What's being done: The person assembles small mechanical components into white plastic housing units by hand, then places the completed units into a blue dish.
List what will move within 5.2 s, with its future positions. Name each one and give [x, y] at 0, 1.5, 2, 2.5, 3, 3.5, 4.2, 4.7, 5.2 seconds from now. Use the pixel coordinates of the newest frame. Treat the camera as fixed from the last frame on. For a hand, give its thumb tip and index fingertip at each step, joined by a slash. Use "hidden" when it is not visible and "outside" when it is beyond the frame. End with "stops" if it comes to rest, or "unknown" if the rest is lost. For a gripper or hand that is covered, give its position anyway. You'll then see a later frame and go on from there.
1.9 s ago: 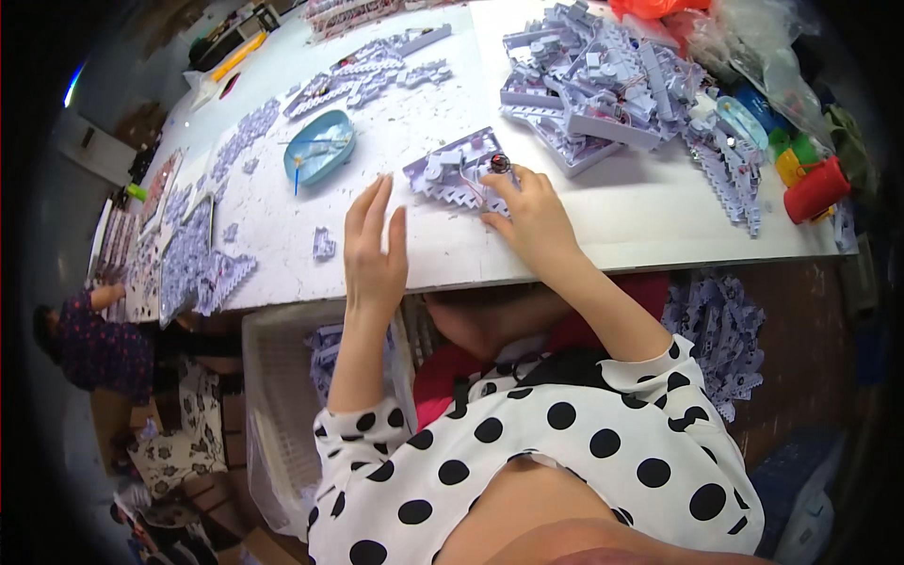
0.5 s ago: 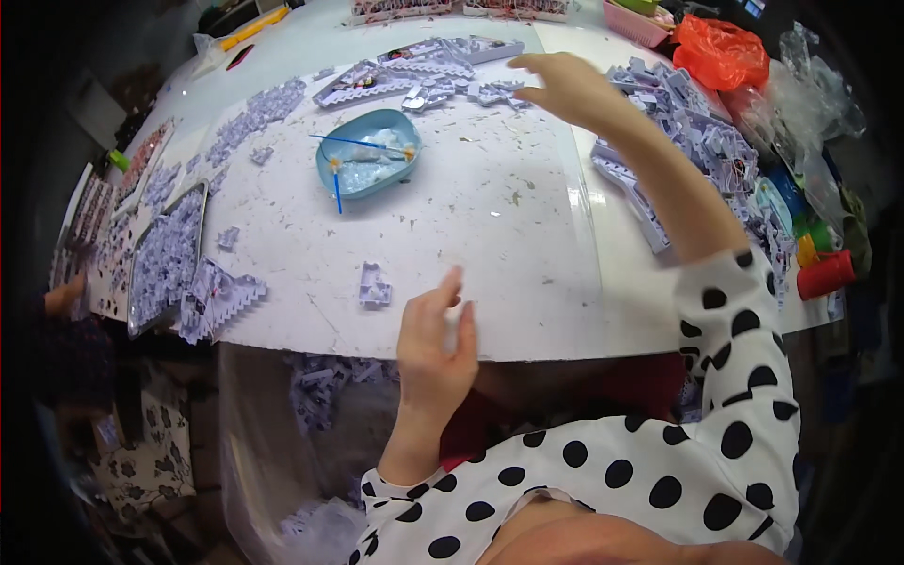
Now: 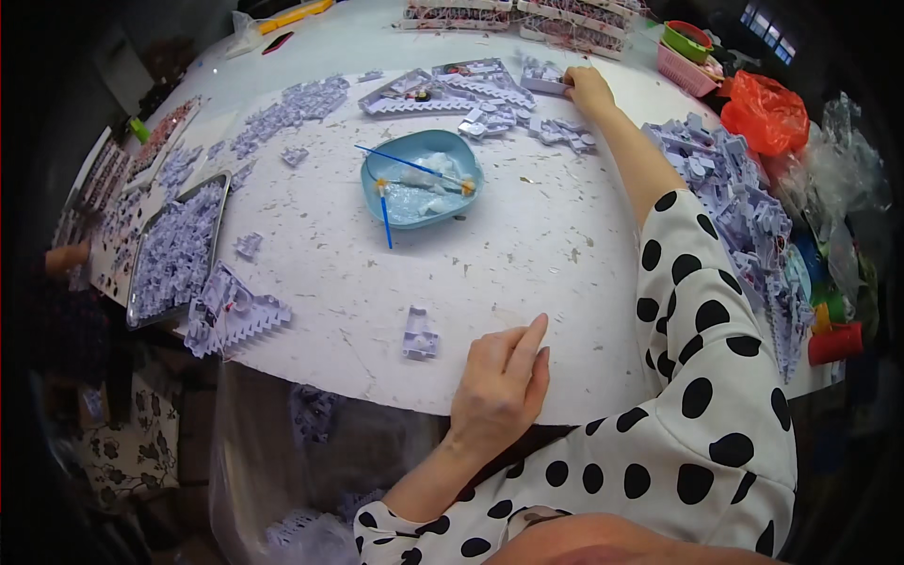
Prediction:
lavender triangular housing with wiring: [544, 76] [639, 315] [619, 296] [622, 321] stops
small lavender gearbox base: [420, 335] [420, 335] [420, 335] [420, 335] [420, 335] [420, 335] [561, 394] [566, 401] [560, 406]
small grey motor with blue cap: hidden hidden hidden [622, 326] [556, 394] [548, 411] [574, 381] [573, 387] [568, 388]
left hand: [538, 354]/[544, 320] [626, 343]/[616, 321] [617, 300]/[608, 287] [629, 343]/[619, 307] [546, 391]/[546, 380] [522, 393]/[514, 380] [556, 406]/[553, 343] [438, 293]/[420, 235] [350, 182]/[357, 175]
right hand: [566, 91]/[567, 82] [644, 381]/[658, 371] [612, 337]/[616, 316] [658, 306]/[633, 296] [573, 401]/[569, 382] [568, 410]/[561, 402] [588, 385]/[588, 375] [590, 392]/[592, 383] [585, 395]/[585, 386]

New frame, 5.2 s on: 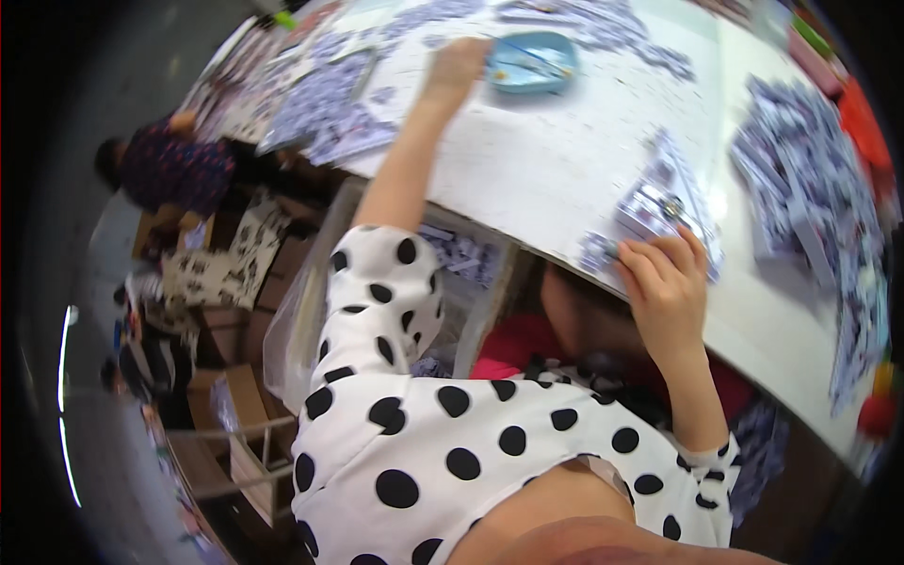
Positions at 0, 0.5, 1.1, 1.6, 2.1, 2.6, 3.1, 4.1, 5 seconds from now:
small lavender gearbox base: [596, 253] [596, 249] [598, 250] [599, 247] [596, 221] [683, 169] [621, 247] stops
blue-handled grease brush: [525, 52] [534, 125] [585, 230] [578, 237] [548, 58] stops
small grey motor with blue cap: [612, 249] [611, 246] [614, 246] [614, 245] [613, 223] [700, 187] [636, 248] stops
left hand: [483, 57]/[489, 54] [471, 64]/[497, 84] [577, 216]/[571, 222] [575, 224]/[571, 231] [525, 79]/[520, 59] [585, 176]/[586, 143] [652, 80]/[661, 71] [565, 164]/[569, 147] [568, 190]/[568, 173]
right hand: [626, 265]/[628, 252] [626, 263]/[628, 247] [629, 262]/[631, 252] [630, 261]/[632, 253] [629, 244]/[628, 224] [710, 206]/[716, 188] [646, 266]/[646, 256] [660, 263]/[659, 244] [656, 263]/[655, 245]

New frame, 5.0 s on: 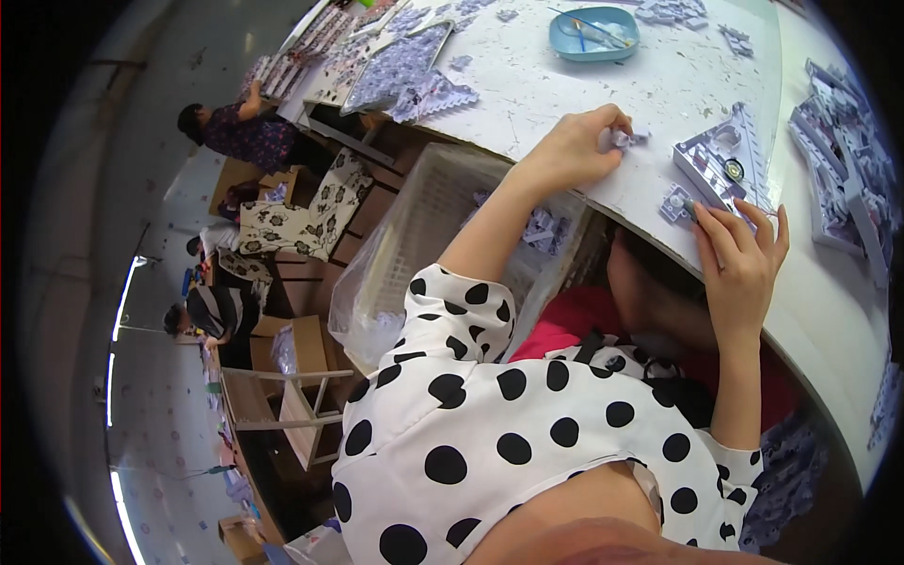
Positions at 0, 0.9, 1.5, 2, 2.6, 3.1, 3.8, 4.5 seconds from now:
small lavender gearbox base: [675, 205] [675, 200] [668, 193] [672, 205] [670, 203] [685, 220] [667, 184] hidden
small lavender gearbox cover: [621, 138] [619, 142] [648, 179] [659, 188] [669, 194] [684, 208] [666, 177] hidden
left hand: [621, 153]/[621, 137] [613, 164]/[613, 141] [631, 203]/[651, 154] [638, 209]/[661, 166] [637, 211]/[663, 169] [654, 220]/[682, 190] [653, 193]/[669, 171] [643, 126]/[683, 103]
right hand: [705, 227]/[704, 207] [704, 225]/[702, 203] [694, 218]/[699, 198] [716, 231]/[714, 220] [700, 224]/[705, 209] [707, 237]/[717, 223] [688, 197]/[690, 182] [730, 211]/[768, 177]

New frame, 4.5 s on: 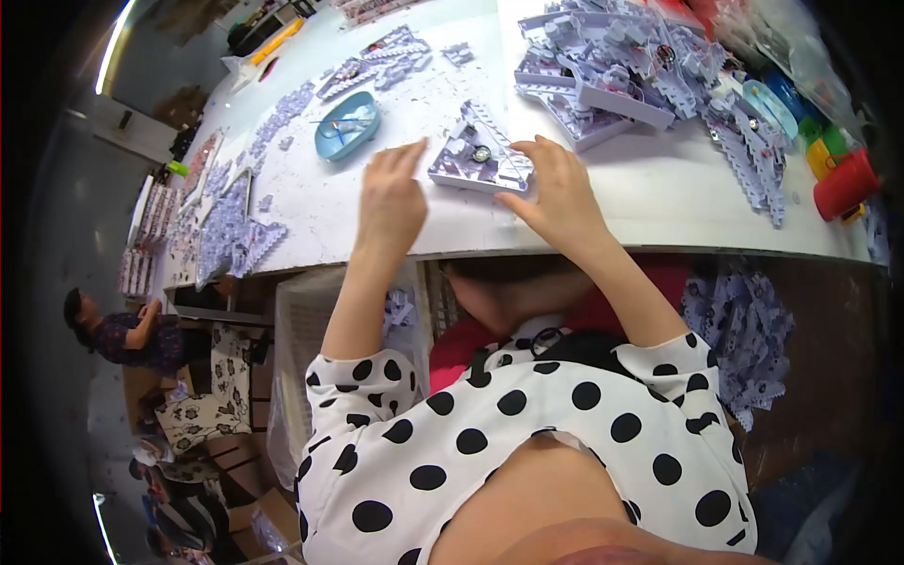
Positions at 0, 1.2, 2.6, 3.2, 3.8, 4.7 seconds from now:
lavender triangular housing with wiring: [477, 155] [616, 4] hidden hidden hidden hidden
lavender triangular housing with wiring: hidden hidden [414, 37] [497, 169] [511, 187] [516, 162]
left hand: [404, 179]/[424, 141] [371, 205]/[376, 184] [372, 218]/[367, 200] [362, 208]/[356, 191] [446, 211]/[437, 204] [430, 228]/[437, 217]
right hand: [504, 193]/[516, 143] [642, 18]/[651, 9] [419, 46]/[432, 21] [541, 185]/[525, 126] [489, 241]/[479, 223] [471, 214]/[469, 199]

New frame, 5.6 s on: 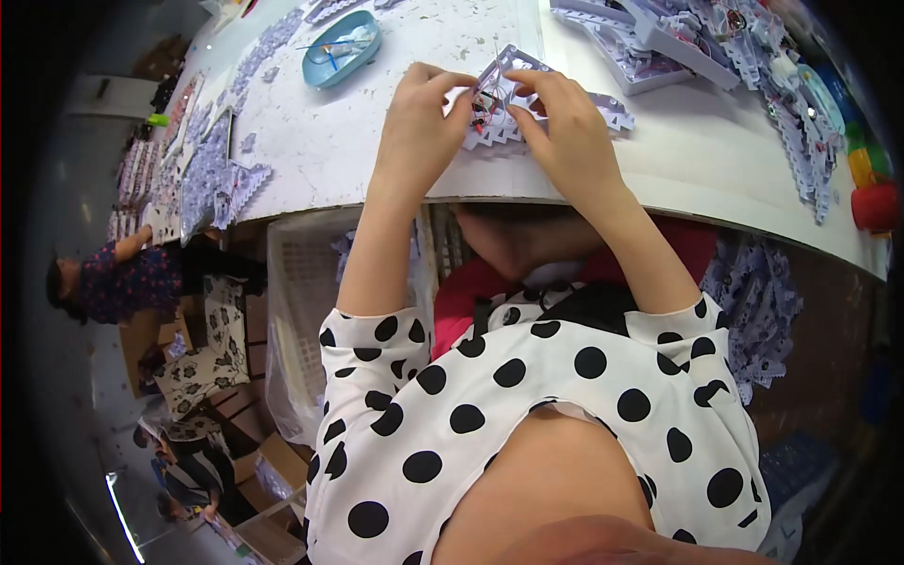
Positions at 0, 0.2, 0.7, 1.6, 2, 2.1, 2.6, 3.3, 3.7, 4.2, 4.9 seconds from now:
small lavender gearbox cover: hidden hidden hidden hidden hidden hidden hidden outside outside outside [415, 135]
small grey motor with blue cap: hidden hidden [486, 109] [442, 122] [435, 119] [436, 121] [446, 146] [476, 109] [512, 84] [513, 91] [486, 122]
left hand: [471, 97]/[471, 78] [468, 108]/[477, 92] [470, 115]/[486, 96] [441, 100]/[447, 100] [431, 123]/[433, 100] [427, 122]/[428, 99] [435, 144]/[437, 117] [450, 158]/[439, 119] [440, 56]/[458, 44] outside [421, 157]/[433, 126]
right hand: [508, 115]/[509, 79] [496, 95]/[494, 72] [495, 62]/[492, 56] [475, 142]/[462, 107] [456, 141]/[457, 111] [460, 138]/[460, 111] [467, 140]/[456, 128] [494, 117]/[488, 100] [528, 92]/[529, 78] [532, 105]/[530, 87] [506, 125]/[506, 111]

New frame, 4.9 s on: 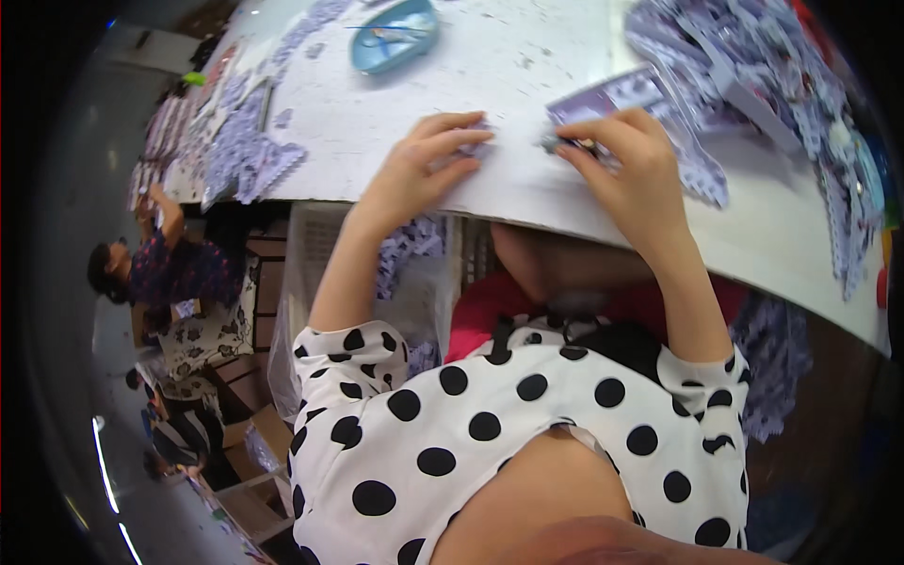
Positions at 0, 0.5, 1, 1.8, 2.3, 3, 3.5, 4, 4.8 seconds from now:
blue-handled grease brush: [390, 28] [390, 28] [390, 28] [390, 28] [390, 28] [390, 28] [406, 23] [402, 24] [498, 162]
small lavender gearbox cover: [473, 143] [484, 93] stops
small lavender gearbox base: [315, 49] hidden hidden [521, 180] stops
small grey motor with blue cap: [549, 143] [560, 138] [550, 149] [536, 170] [537, 171] [538, 171] [537, 171] [537, 174] [532, 167]
left hand: [472, 164]/[490, 134] [321, 42]/[320, 33] [331, 49]/[326, 53] [521, 206]/[517, 126] [363, 77]/[338, 56] [355, 9]/[349, 18] [388, 49]/[393, 47] [383, 38]/[389, 33] [448, 159]/[459, 146]
right hand: [570, 150]/[572, 136] [582, 148]/[582, 130] [571, 165]/[569, 147] [557, 183]/[556, 168] [560, 184]/[559, 173] [560, 184]/[556, 171] [567, 188]/[557, 170] [564, 189]/[555, 172] [553, 177]/[554, 160]

